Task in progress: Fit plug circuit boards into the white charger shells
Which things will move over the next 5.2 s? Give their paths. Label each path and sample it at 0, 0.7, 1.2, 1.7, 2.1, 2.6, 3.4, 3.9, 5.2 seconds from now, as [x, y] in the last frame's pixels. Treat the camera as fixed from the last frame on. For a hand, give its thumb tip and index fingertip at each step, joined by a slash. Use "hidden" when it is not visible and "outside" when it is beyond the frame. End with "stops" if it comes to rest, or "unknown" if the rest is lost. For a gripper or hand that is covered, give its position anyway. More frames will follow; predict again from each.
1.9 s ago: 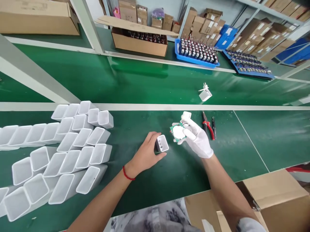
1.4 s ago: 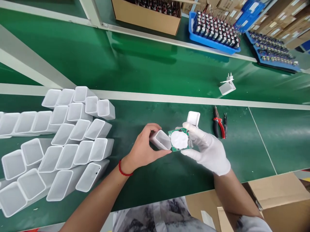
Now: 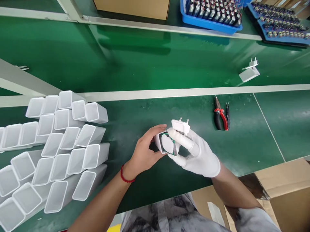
white charger shell: [161, 142] [161, 142] [161, 142] [162, 142] [157, 142] [157, 143] [161, 143] [160, 143] [172, 126]
circuit board with white plug: [169, 142] [168, 142] [167, 142] [168, 138] [160, 138] [157, 137] [159, 137] [156, 139] [175, 120]
left hand: [169, 149]/[166, 131] [168, 149]/[166, 130] [167, 149]/[167, 131] [167, 148]/[167, 130] [170, 147]/[159, 126] [159, 140]/[163, 126] [159, 139]/[162, 124] [157, 135]/[159, 123] [157, 137]/[158, 129]
right hand: [172, 149]/[168, 131] [173, 148]/[166, 130] [173, 150]/[163, 130] [167, 151]/[159, 131] [160, 153]/[154, 131] [159, 147]/[154, 137] [164, 144]/[159, 139] [169, 137]/[161, 130] [179, 129]/[176, 125]

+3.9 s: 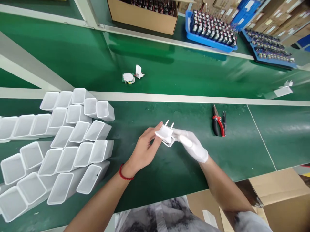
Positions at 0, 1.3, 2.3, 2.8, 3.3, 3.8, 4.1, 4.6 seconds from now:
white charger shell: [167, 140] [174, 128] [205, 92] [207, 81] [217, 84] [245, 91] stops
circuit board with white plug: [166, 135] [179, 122] [215, 82] [209, 72] [217, 76] [238, 87] stops
white charger shell: [97, 131] [97, 131] [97, 131] [97, 131] [97, 131] [97, 131] [114, 128] [162, 143]
circuit board with white plug: [131, 77] [131, 77] [131, 77] [131, 77] [147, 92] [173, 119] [182, 138] [188, 134]
left hand: [161, 134]/[163, 124] [161, 137]/[161, 130] [158, 135]/[160, 129] [158, 135]/[161, 129] [147, 150]/[152, 137] [109, 135]/[102, 130] [117, 130]/[117, 133] [167, 150]/[164, 130]
right hand: [173, 137]/[165, 130] [180, 131]/[178, 127] [211, 89]/[213, 83] [207, 80]/[212, 72] unknown

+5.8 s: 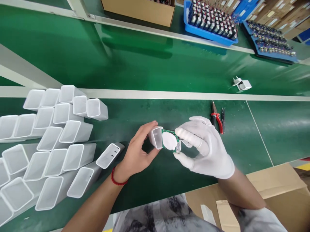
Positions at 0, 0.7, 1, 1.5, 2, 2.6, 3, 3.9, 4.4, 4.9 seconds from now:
circuit board with white plug: [170, 140] [164, 141] [163, 141] [164, 142] stops
left hand: [160, 146]/[157, 125] [162, 149]/[162, 128] [162, 149]/[163, 128] [162, 151]/[162, 129] stops
right hand: [178, 148]/[173, 132] [171, 145]/[165, 135] [171, 146]/[165, 134] [174, 147]/[168, 138] [173, 150]/[167, 141] [171, 147]/[167, 139] [172, 151]/[168, 143] stops

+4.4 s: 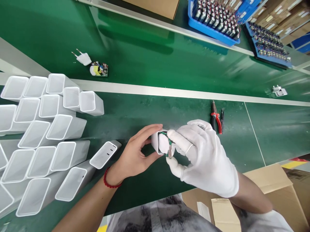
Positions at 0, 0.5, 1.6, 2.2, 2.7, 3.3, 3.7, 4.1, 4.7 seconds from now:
white charger shell: [157, 142] [157, 142] [161, 144] [162, 142] [163, 144] [163, 143] [160, 137] [162, 137] [161, 142]
circuit board with white plug: [165, 143] [164, 143] [171, 142] [171, 139] [171, 141] [171, 139] [162, 133] [164, 133] [158, 141]
left hand: [162, 152]/[164, 129] [162, 152]/[164, 129] [164, 153]/[169, 131] [164, 153]/[166, 129] [165, 154]/[168, 131] [166, 151]/[167, 131] [161, 137]/[159, 127] [160, 137]/[161, 128] [161, 146]/[166, 134]
right hand: [175, 151]/[170, 144] [174, 151]/[169, 143] [163, 149]/[159, 123] [161, 148]/[157, 125] [162, 148]/[158, 131] [164, 146]/[159, 126] [163, 149]/[157, 123] [167, 143]/[155, 127] [166, 145]/[159, 129]

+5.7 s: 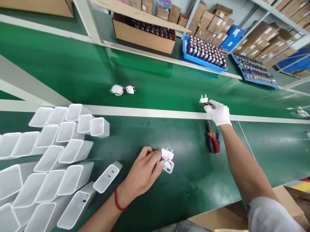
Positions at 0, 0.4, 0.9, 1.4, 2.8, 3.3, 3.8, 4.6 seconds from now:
white charger shell: [166, 165] [161, 169] [158, 168] [158, 159] [201, 139] [208, 99] [221, 104] [221, 104]
circuit board with white plug: [167, 158] [159, 163] [161, 161] [154, 155] [202, 127] [212, 91] [220, 97] [220, 97]
white charger shell: [108, 177] [108, 177] [108, 177] [108, 177] [108, 177] [108, 177] [124, 170] [144, 162]
circuit board with white plug: [120, 90] [120, 90] [120, 90] [120, 90] [120, 90] [120, 90] [142, 114] [178, 153]
circuit board with white plug: [207, 105] [182, 135] stops
left hand: [162, 162]/[166, 159] [157, 162]/[163, 161] [142, 158]/[151, 146] [147, 159]/[151, 146] [154, 159]/[156, 151] [157, 164]/[160, 152] unknown
right hand: [206, 106]/[206, 105] [177, 160]/[175, 151] [166, 169]/[162, 157] [167, 165]/[164, 155] [206, 131]/[200, 124] [207, 99]/[210, 95] [194, 105]/[183, 97] [182, 157]/[183, 133]

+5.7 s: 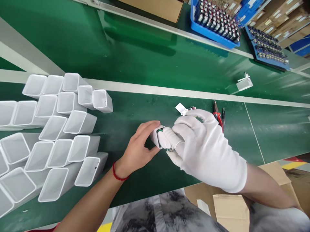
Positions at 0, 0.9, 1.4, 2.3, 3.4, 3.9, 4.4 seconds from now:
white charger shell: [157, 137] [158, 136] [164, 133] [162, 136] [164, 132] [177, 71] [189, 71]
circuit board with white plug: [165, 139] [164, 130] [167, 125] [162, 129] [162, 126] [182, 62] [194, 61]
circuit board with white plug: [186, 110] [186, 110] [186, 110] [186, 110] [186, 110] [186, 110] [197, 113]
left hand: [159, 142]/[162, 125] [161, 142]/[159, 125] [162, 142]/[160, 122] [160, 138]/[160, 123] [158, 131]/[158, 125] [96, 174]/[109, 154] [105, 168]/[116, 148]
right hand: [171, 144]/[164, 137] [167, 145]/[161, 130] [162, 140]/[156, 127] [162, 139]/[155, 124] [160, 138]/[156, 125] [179, 73]/[184, 63] [193, 117]/[187, 102]

